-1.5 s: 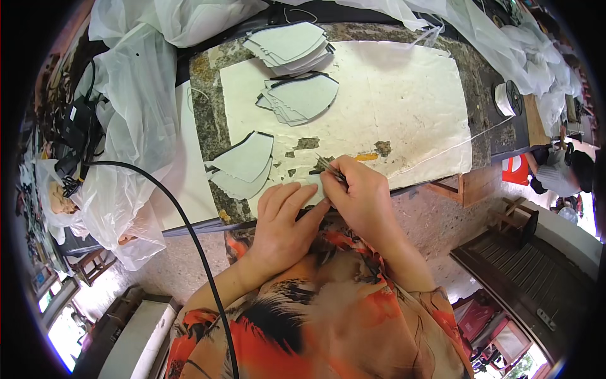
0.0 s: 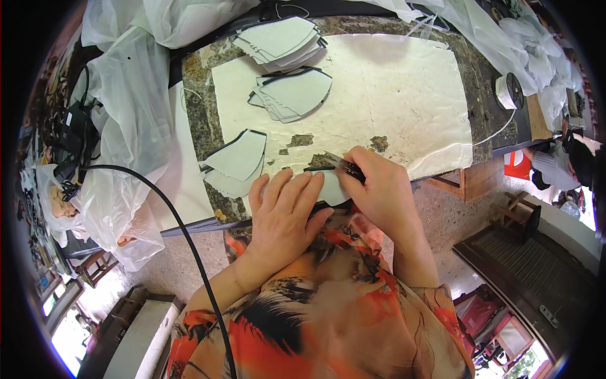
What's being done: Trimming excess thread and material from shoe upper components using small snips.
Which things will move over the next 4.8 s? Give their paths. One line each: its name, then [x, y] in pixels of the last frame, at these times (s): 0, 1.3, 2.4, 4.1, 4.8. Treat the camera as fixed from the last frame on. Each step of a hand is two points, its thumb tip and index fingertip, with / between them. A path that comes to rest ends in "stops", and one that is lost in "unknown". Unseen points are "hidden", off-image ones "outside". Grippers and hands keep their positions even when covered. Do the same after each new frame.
small metal thread snips: [347, 168] [366, 153] [363, 173] [335, 171] [356, 152]
grey shoe upper piece with black edge: [320, 187] [335, 184] [331, 196] [318, 198] [295, 195]
thin white tape strip: [426, 157] [443, 151] [440, 149] [430, 135] [423, 132]
left hand: [324, 212]/[319, 176] [326, 201]/[327, 161] [330, 197]/[326, 190] [322, 184]/[324, 175] [289, 191]/[293, 178]
right hand: [343, 170]/[351, 165] [358, 159]/[373, 153] [354, 188]/[355, 172] [336, 185]/[336, 164] [337, 160]/[332, 148]

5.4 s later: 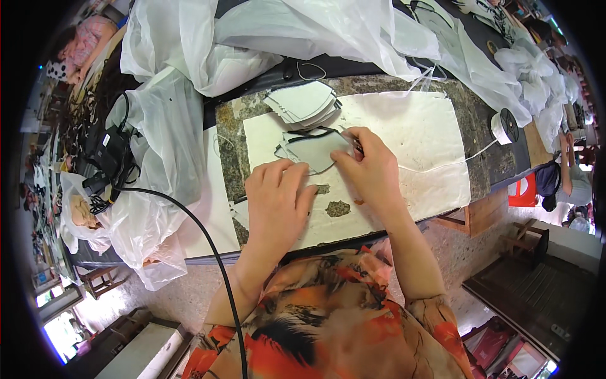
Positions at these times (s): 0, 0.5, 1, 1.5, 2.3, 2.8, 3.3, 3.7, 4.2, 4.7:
small metal thread snips: [356, 145] [391, 184] [359, 254] [387, 204] [353, 248] [337, 218] [333, 215] [334, 215] [355, 208] [359, 209]
grey shoe upper piece with black edge: [275, 216] [245, 201] stops
grey shoe upper piece with black edge: [316, 151] [338, 211] [337, 217] [337, 217] [337, 221] [323, 226] [321, 225] [321, 229] [333, 228] [337, 228]
thin white tape strip: [426, 170] [442, 181] [419, 197] [424, 194] [416, 207] [415, 202] [414, 202] [416, 202] [427, 197] [430, 196]
left hand: [308, 190]/[302, 161] [326, 218]/[322, 194] [347, 219]/[354, 209] [336, 213]/[337, 212] [329, 254]/[334, 235] [328, 255]/[332, 236] [326, 255]/[332, 237] [320, 249]/[328, 234] [326, 249]/[326, 225] [333, 245]/[329, 216]
right hand: [336, 153]/[346, 138] [372, 193]/[371, 188] [359, 248]/[355, 242] [363, 217]/[358, 204] [334, 248]/[333, 237] [333, 224]/[335, 214] [331, 221]/[334, 212] [332, 218]/[338, 212] [351, 212]/[356, 207] [354, 214]/[360, 207]

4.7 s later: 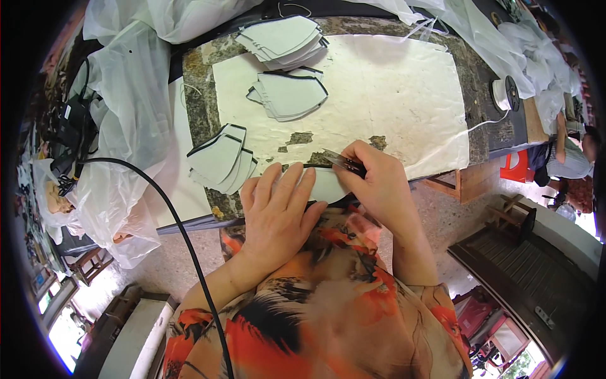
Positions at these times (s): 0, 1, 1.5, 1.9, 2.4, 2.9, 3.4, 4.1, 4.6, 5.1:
small metal thread snips: [347, 163] [361, 156] [357, 158] [369, 154] [369, 167] [362, 179] [365, 166] [368, 176] [368, 177] [374, 185]
grey shoe upper piece with black edge: [322, 185] [329, 182] [332, 182] [331, 183] [332, 187] [329, 187] [333, 186] stops
thin white tape strip: [428, 153] [439, 149] [439, 149] [440, 150] [439, 153] [435, 157] [441, 153] [443, 157] [444, 158] [443, 167]
left hand: [316, 204]/[311, 171] [312, 202]/[333, 174] [314, 200]/[329, 168] [313, 200]/[313, 163] [314, 200]/[322, 173] [315, 200]/[324, 178] [315, 200]/[332, 177] [313, 198]/[333, 178] [311, 201]/[341, 184] [312, 198]/[341, 179]
right hand: [341, 169]/[347, 161] [355, 164]/[364, 156] [356, 162]/[364, 154] [359, 162]/[365, 152] [354, 172]/[367, 170] [348, 184]/[358, 177] [355, 174]/[367, 167] [357, 183]/[366, 179] [361, 183]/[370, 175] [362, 189]/[369, 186]

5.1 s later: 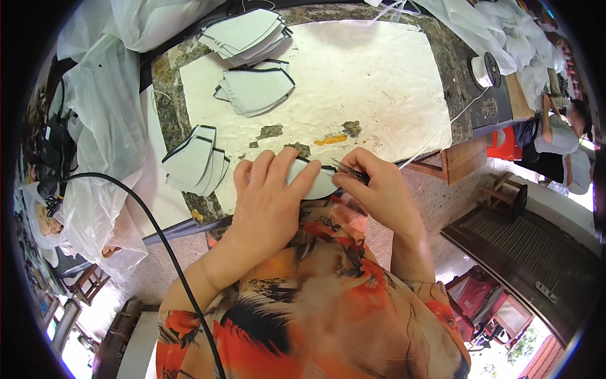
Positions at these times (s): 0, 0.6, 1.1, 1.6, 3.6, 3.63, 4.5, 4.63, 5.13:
small metal thread snips: [352, 172] [347, 174] [344, 178] [353, 152] [293, 165] [290, 167] [314, 159] [313, 151] [280, 158]
grey shoe upper piece with black edge: [310, 179] [308, 185] [299, 188] [286, 180] [257, 200] [257, 200] [266, 200] [256, 193] [245, 193]
thin white tape strip: [423, 148] [424, 146] [420, 147] [425, 130] [402, 114] [401, 112] [389, 112] [387, 111] [381, 106]
left hand: [289, 192]/[317, 169] [293, 193]/[307, 156] [292, 198]/[293, 172] [291, 172]/[290, 165] [269, 187]/[278, 174] [270, 186]/[279, 174] [282, 188]/[288, 176] [271, 184]/[277, 172] [265, 176]/[272, 162]
right hand: [340, 178]/[347, 175] [334, 180]/[342, 164] [331, 183]/[333, 173] [331, 166]/[336, 157] [303, 170]/[300, 160] [301, 172]/[299, 162] [297, 172]/[301, 163] [292, 161]/[293, 159] [281, 166]/[293, 156]

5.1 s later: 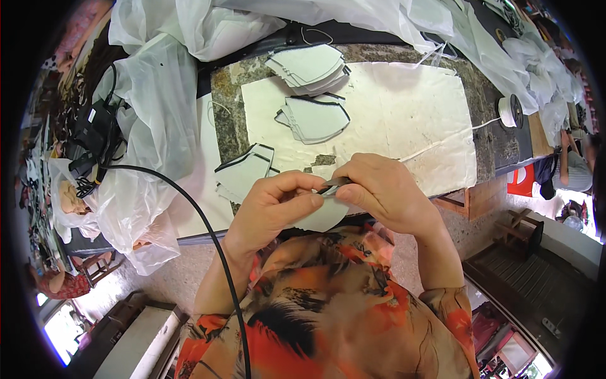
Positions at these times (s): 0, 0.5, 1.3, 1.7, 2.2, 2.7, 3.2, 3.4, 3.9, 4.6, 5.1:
small metal thread snips: [334, 185] [338, 189] [370, 129] [356, 124] [365, 144] [342, 146] [381, 182] [399, 168] [386, 219] [407, 190] [356, 225]
grey shoe upper piece with black edge: [320, 213] [323, 212] [262, 176] hidden hidden hidden [249, 172] stops
grey shoe upper piece with black edge: [318, 118] [318, 118] [318, 118] [317, 120] [323, 139] [328, 138] [348, 184] [349, 172] [354, 177] [357, 190] [349, 197]
small bunch of grey shoe upper pieces: hidden hidden hidden [305, 128] [310, 137] [321, 119] [313, 132] stops
thin white tape strip: [424, 150] [424, 147] [434, 128] [431, 127] [429, 124] [430, 128] [430, 129] [431, 123] [439, 174] [450, 156] [416, 179]
left hand: [318, 199]/[324, 187] [323, 201]/[330, 191] [263, 176]/[265, 163] [289, 145]/[284, 110] [304, 142]/[303, 114] [315, 143]/[319, 117] [322, 159]/[327, 141] [338, 207]/[353, 196] [355, 198]/[359, 198] [348, 220]/[349, 195] [343, 240]/[342, 222]
right hand: [337, 193]/[344, 184] [339, 200]/[345, 185] [340, 143]/[348, 121] [341, 128]/[348, 117] [346, 149]/[351, 139] [343, 152]/[332, 138] [373, 186]/[367, 178] [390, 182]/[382, 142] [374, 227]/[362, 168] [384, 194]/[385, 193] [337, 237]/[337, 231]

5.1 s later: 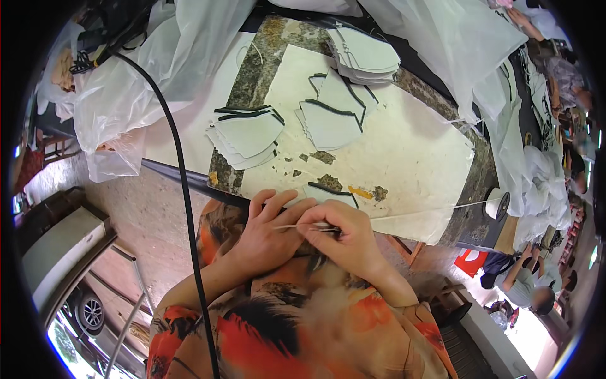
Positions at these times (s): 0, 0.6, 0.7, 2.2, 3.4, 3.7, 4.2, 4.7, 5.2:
small metal thread snips: [324, 228] [329, 199] [329, 200] [324, 187] [347, 194] [356, 198] [359, 196] [359, 192] [357, 202]
grey shoe upper piece with black edge: [327, 198] [308, 196] [308, 196] [305, 195] [316, 203] [320, 204] stops
thin white tape strip: [398, 216] [402, 209] [401, 210] [401, 212] [414, 211] [420, 215] [425, 216] [428, 213] [425, 218]
left hand: [301, 234]/[309, 217] [284, 222]/[308, 210] [283, 222]/[308, 210] [285, 215]/[308, 203] [307, 215]/[318, 189] [303, 210]/[322, 193] [299, 210]/[328, 196] [304, 210]/[336, 195] [304, 211]/[320, 190]
right hand: [301, 231]/[304, 225] [319, 197]/[326, 195] [319, 196]/[327, 195] [316, 187]/[322, 186] [338, 197]/[345, 197] [348, 200]/[353, 198] [352, 200]/[362, 203] [354, 195]/[365, 195] [341, 210]/[351, 198]

